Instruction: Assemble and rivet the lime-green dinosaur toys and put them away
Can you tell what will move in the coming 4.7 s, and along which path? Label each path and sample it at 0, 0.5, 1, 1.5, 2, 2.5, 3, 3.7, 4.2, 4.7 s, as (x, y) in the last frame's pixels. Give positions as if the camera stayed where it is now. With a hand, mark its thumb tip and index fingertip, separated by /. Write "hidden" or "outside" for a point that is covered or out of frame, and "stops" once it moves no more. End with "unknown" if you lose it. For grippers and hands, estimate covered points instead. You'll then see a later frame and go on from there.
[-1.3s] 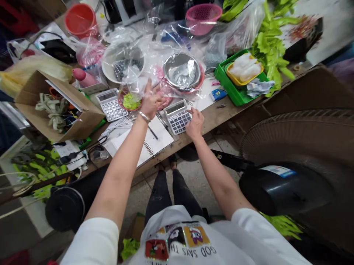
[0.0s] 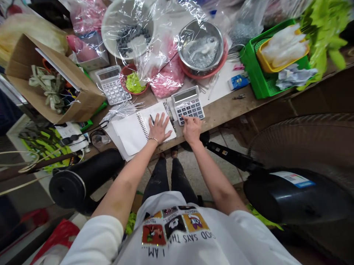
right hand: (185, 120)/(182, 116) (197, 127)/(195, 122) (193, 120)/(190, 118) (202, 118)/(199, 116) (190, 128)/(186, 126) (181, 118)/(177, 115) (195, 126)/(191, 124) (197, 125)/(193, 124) (178, 124)/(175, 122) (163, 128)/(162, 120)

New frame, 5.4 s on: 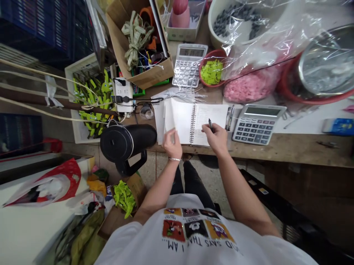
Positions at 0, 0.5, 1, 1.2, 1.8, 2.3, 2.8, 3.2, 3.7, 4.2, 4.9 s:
black and white pen: (211, 127) (237, 129) (251, 137) (235, 148) (219, 146) (218, 148) (217, 147) (217, 146) (219, 147) stops
left hand: (176, 131)/(177, 130) (210, 153)/(211, 145) (196, 147)/(201, 143) (196, 148)/(203, 142) (197, 146)/(203, 140) (198, 148)/(204, 141) stops
right hand: (205, 126)/(204, 128) (219, 130)/(224, 127) (239, 140)/(248, 130) (236, 147)/(232, 135) (207, 139)/(205, 138) (210, 143)/(208, 144) (209, 143)/(207, 144) (210, 143)/(207, 143) (210, 143)/(208, 144) (212, 143)/(209, 144) (214, 143)/(212, 142)

